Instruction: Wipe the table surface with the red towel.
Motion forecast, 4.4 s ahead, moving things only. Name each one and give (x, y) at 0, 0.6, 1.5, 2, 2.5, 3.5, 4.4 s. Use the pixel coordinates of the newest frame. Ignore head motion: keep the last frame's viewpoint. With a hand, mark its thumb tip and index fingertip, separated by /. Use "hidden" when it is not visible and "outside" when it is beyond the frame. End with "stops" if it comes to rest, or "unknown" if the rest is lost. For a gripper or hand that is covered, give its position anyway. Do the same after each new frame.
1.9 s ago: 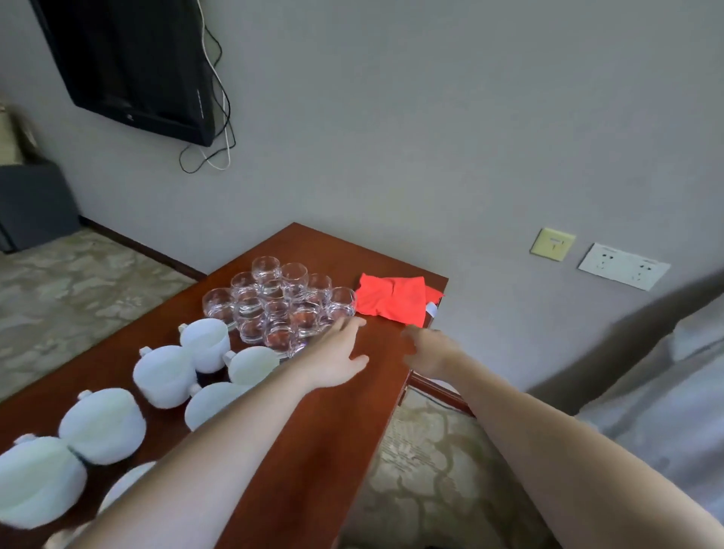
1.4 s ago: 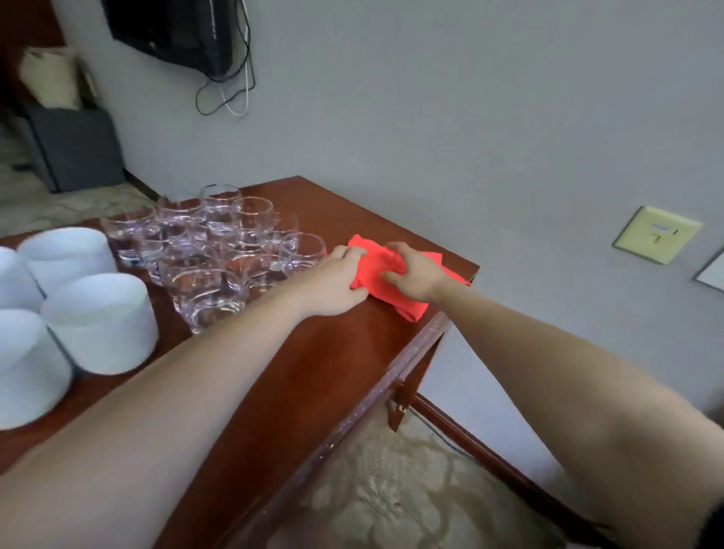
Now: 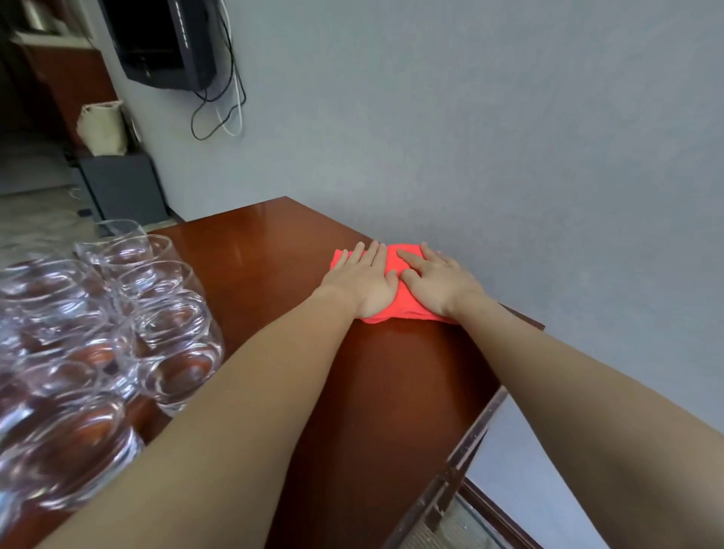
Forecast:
red towel: (396, 284) (387, 392) outside hidden hidden hidden hidden
left hand: (390, 268)/(379, 243) (368, 382)/(357, 327) outside unknown
right hand: (402, 269)/(399, 249) (385, 370)/(383, 332) outside unknown

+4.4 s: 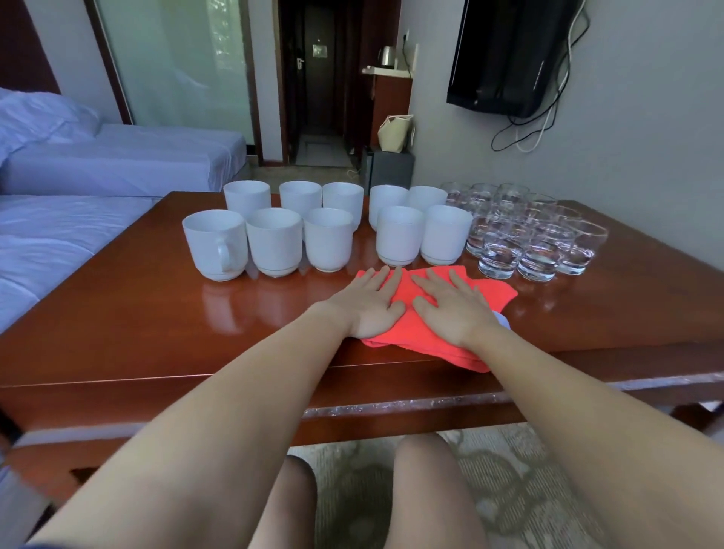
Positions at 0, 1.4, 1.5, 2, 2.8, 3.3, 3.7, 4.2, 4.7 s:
red towel: (428, 316) (121, 355) (128, 354) (121, 324) (175, 234) (190, 217) (199, 208) (205, 206) (183, 220)
left hand: (400, 301)/(397, 269) (48, 353)/(62, 305) (72, 345)/(76, 307) (72, 314)/(70, 282) (148, 223)/(150, 205) (172, 206)/(180, 191) (184, 199)/(192, 185) (190, 194)/(199, 184) (168, 210)/(182, 196)
right hand: (414, 297)/(412, 273) (96, 335)/(143, 293) (94, 334)/(143, 294) (92, 306)/(123, 274) (164, 219)/(183, 204) (188, 203)/(203, 190) (196, 197)/(213, 184) (202, 193)/(218, 183) (181, 212)/(205, 199)

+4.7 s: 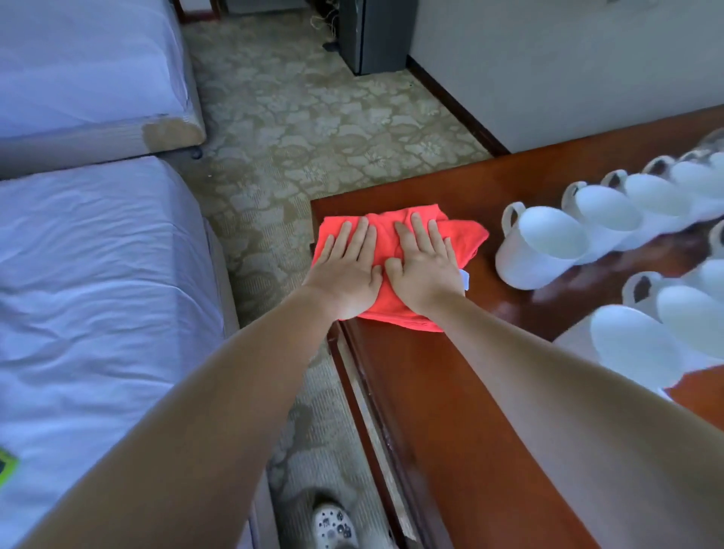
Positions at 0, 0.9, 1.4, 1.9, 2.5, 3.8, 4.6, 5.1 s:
red towel: (396, 267) (414, 228) (472, 192) (530, 172) (588, 150) outside outside outside
left hand: (376, 261)/(369, 223) (402, 205)/(409, 180) (463, 170)/(484, 153) (525, 146)/(547, 139) (584, 141)/(611, 126) outside outside outside
right hand: (392, 258)/(400, 219) (412, 215)/(443, 187) (475, 176)/(511, 163) (535, 159)/(574, 152) (598, 129)/(630, 138) outside outside outside

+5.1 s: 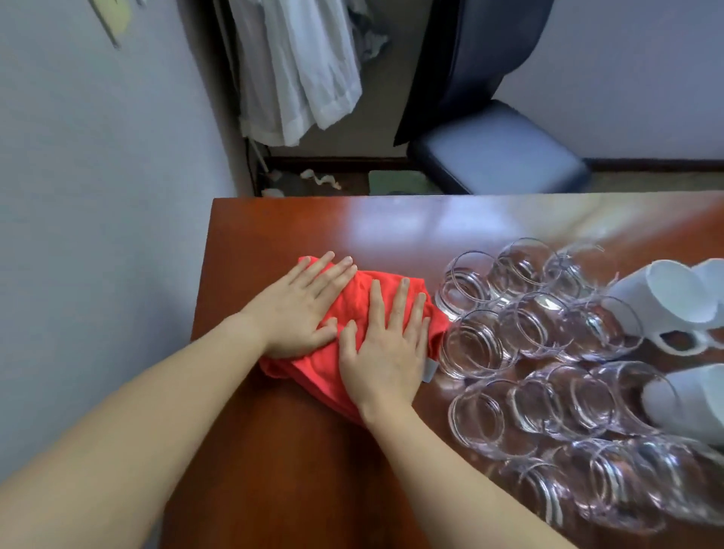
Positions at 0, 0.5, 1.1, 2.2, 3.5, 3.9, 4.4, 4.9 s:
red towel: (353, 337) (358, 295) (357, 305) (330, 345) (281, 262) (278, 229) (284, 326) (296, 504)
left hand: (338, 319)/(353, 263) (349, 274)/(371, 231) (335, 292)/(350, 246) (313, 339)/(301, 279) (259, 256)/(254, 210) (257, 219)/(251, 179) (257, 327)/(239, 276) (267, 537)/(230, 447)
right hand: (352, 321)/(379, 284) (360, 277)/(397, 248) (350, 304)/(384, 274) (333, 334)/(341, 283) (275, 252)/(288, 212) (277, 218)/(283, 182) (284, 318)/(283, 269) (296, 515)/(283, 419)

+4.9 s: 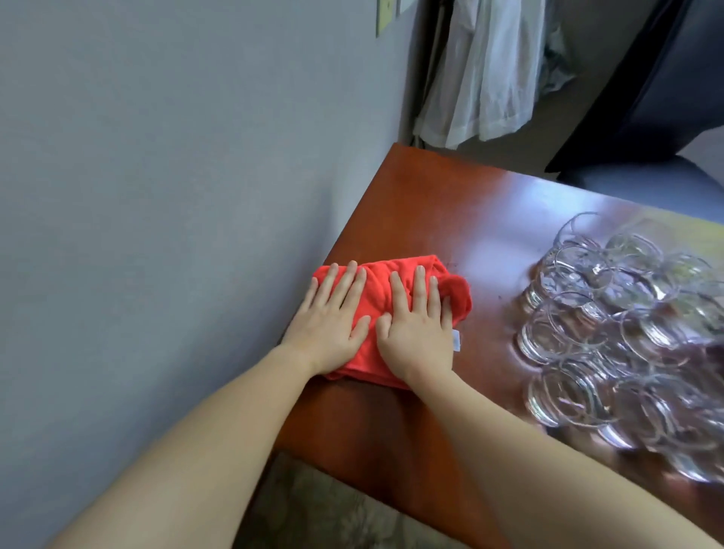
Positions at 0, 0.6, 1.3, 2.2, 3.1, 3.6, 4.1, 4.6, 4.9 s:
red towel: (387, 319) (398, 465) outside outside outside outside outside outside outside
left hand: (367, 317)/(359, 269) (375, 458)/(370, 395) outside/(612, 516) outside outside outside outside outside outside
right hand: (390, 314)/(397, 270) (401, 466)/(412, 401) outside/(672, 538) outside outside outside outside outside outside

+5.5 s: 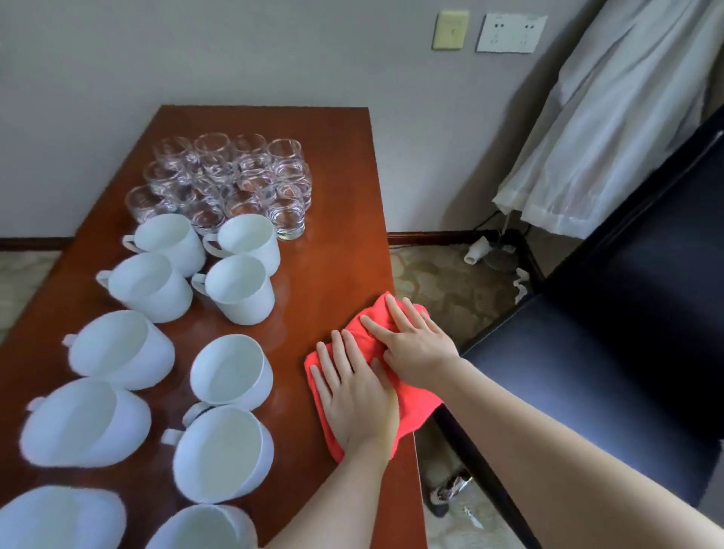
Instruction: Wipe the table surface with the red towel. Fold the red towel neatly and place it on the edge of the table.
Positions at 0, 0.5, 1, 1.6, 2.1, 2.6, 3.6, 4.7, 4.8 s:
red towel: (373, 377) (361, 317) (344, 268) (343, 268) (356, 266) (342, 297) (349, 270) (360, 316) (360, 322)
left hand: (371, 362)/(346, 342) (348, 304)/(327, 286) (331, 256)/(310, 247) (335, 262)/(307, 250) (361, 296)/(322, 297) (401, 310)/(321, 329) (320, 304)/(303, 299) (378, 438)/(356, 459) (378, 476)/(370, 473)
right hand: (379, 346)/(361, 310) (358, 292)/(338, 264) (336, 251)/(319, 226) (335, 249)/(311, 229) (362, 262)/(330, 251) (336, 306)/(297, 298) (301, 137)/(298, 163) (325, 214)/(347, 211) (327, 223)/(344, 218)

